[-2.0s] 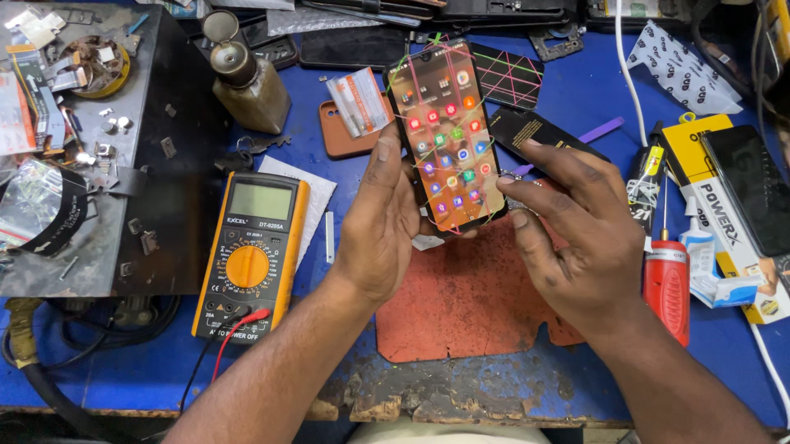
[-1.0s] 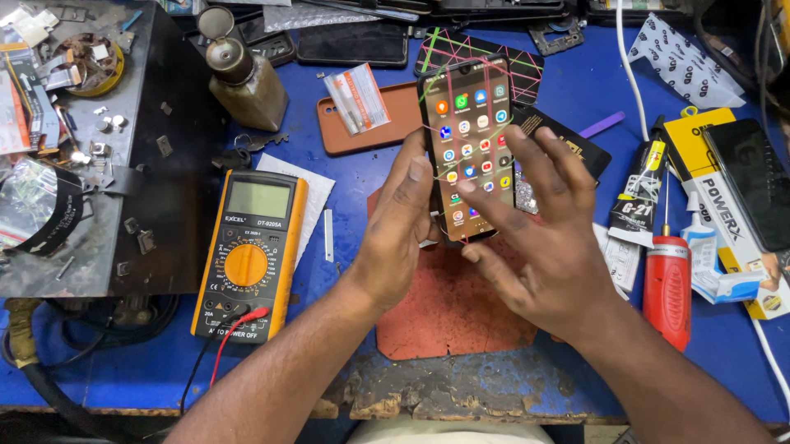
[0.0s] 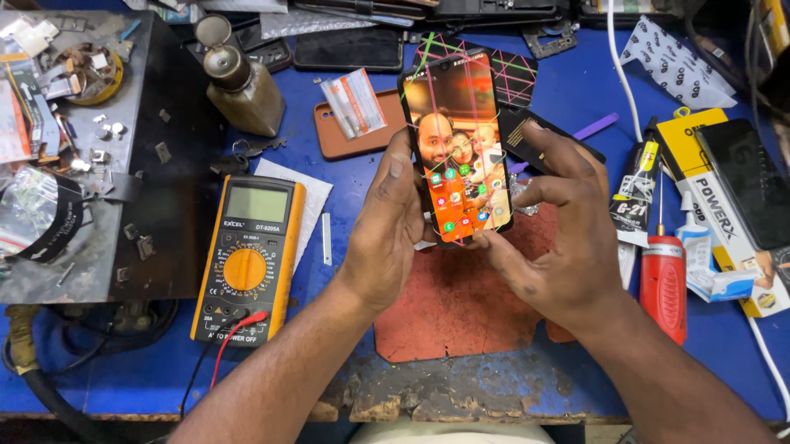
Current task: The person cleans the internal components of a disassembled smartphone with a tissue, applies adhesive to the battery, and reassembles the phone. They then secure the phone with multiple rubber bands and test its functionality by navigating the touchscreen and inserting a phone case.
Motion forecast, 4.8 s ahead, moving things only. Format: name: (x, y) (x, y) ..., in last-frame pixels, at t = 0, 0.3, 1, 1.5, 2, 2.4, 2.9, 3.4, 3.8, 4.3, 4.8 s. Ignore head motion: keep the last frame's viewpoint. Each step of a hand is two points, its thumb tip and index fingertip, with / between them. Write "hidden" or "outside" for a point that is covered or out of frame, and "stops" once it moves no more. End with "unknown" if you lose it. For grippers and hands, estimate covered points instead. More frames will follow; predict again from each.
smartphone wrapped in rubber bands: (458, 146) (491, 209) (470, 163) (224, 66) (318, 85) (373, 118) (389, 125) (391, 132) (360, 154) (350, 154) (362, 151)
brown phone case: (365, 125) (365, 125) (365, 125) (363, 104) (448, 43) (428, 91) (400, 118) (397, 130) (327, 167) (349, 167) (419, 105)
left hand: (396, 156)/(442, 115) (419, 156)/(495, 163) (372, 133)/(456, 122) (145, 78)/(206, 28) (234, 76)/(315, 42) (310, 92)/(364, 72) (330, 111)/(369, 82) (338, 111)/(378, 84) (315, 111)/(384, 103) (319, 102)/(374, 91) (343, 100)/(384, 80)
right hand: (484, 231)/(528, 190) (581, 186)/(567, 119) (483, 163)/(479, 135) (418, 91)/(416, 89) (509, 83)/(507, 13) (470, 163)/(471, 79) (431, 163)/(411, 123) (433, 168)/(402, 127) (386, 217)/(382, 132) (401, 209)/(405, 138) (485, 80)/(459, 65)

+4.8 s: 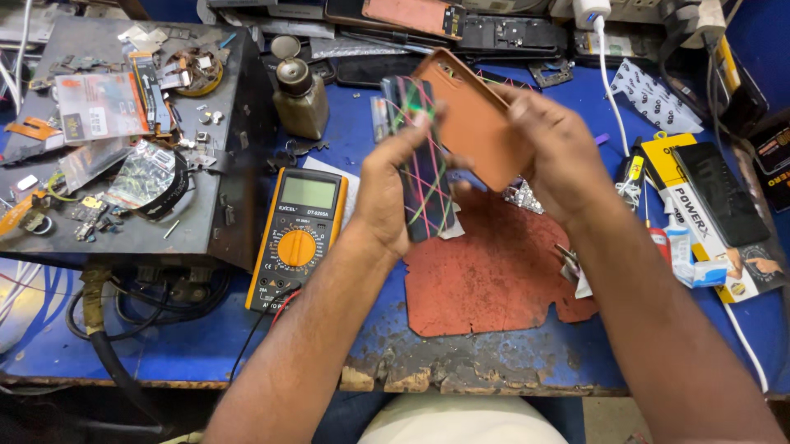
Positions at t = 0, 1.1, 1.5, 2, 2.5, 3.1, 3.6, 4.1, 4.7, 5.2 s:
smartphone wrapped in rubber bands: (417, 158) (368, 140) (401, 157) (421, 171) (415, 177) (435, 198) (453, 196) (479, 209) (487, 199) (465, 209)
brown phone case: (474, 120) (391, 87) (433, 127) (469, 161) (462, 183) (453, 203) (458, 202) (485, 212) (494, 202) (471, 214)
left hand: (412, 114)/(436, 104) (363, 96)/(374, 83) (404, 114)/(417, 113) (421, 118)/(446, 135) (407, 125)/(428, 140) (435, 142)/(416, 126) (448, 138)/(429, 118) (461, 150)/(461, 155) (457, 157)/(471, 138) (435, 123)/(464, 125)
right hand: (517, 107)/(493, 97) (454, 174)/(466, 172) (484, 125)/(492, 110) (492, 162)/(476, 159) (477, 200)/(467, 172) (454, 223)/(444, 186) (484, 215)/(462, 189) (517, 220)/(498, 203) (530, 201)/(508, 189) (521, 225)/(482, 195)

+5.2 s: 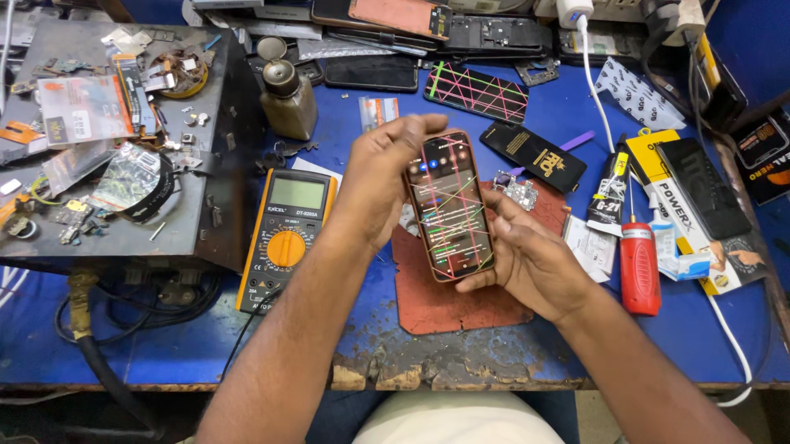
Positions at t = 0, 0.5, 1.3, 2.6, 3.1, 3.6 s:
metal tweezers: (555, 251) (555, 251) (555, 251) (555, 251) (555, 251) (582, 260)
crumpled white paper: (590, 248) (590, 248) (590, 248) (590, 248) (590, 248) (609, 254)
left hand: (416, 121)/(446, 123) (392, 103)/(464, 127) (377, 103)/(468, 121) (419, 136)/(457, 151) (410, 109)/(436, 114) (471, 160)/(480, 148)
right hand: (503, 219)/(466, 192) (486, 253)/(452, 213) (467, 294)/(452, 225) outside (631, 145)/(656, 115) (590, 304)/(588, 278)

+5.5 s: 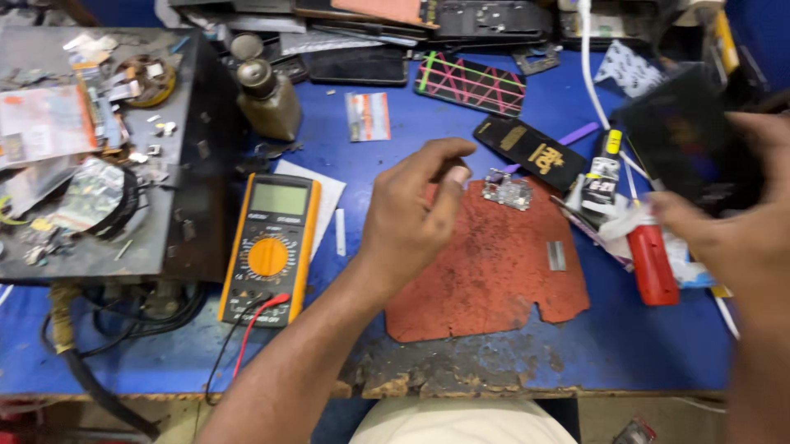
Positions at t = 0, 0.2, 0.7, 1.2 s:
black smartphone with punch-hole screen: hidden (509, 153) (477, 165) (529, 138)
left hand: (460, 170)/(469, 150) (445, 162)/(469, 158) (443, 159)/(459, 163) (449, 159)/(466, 153)

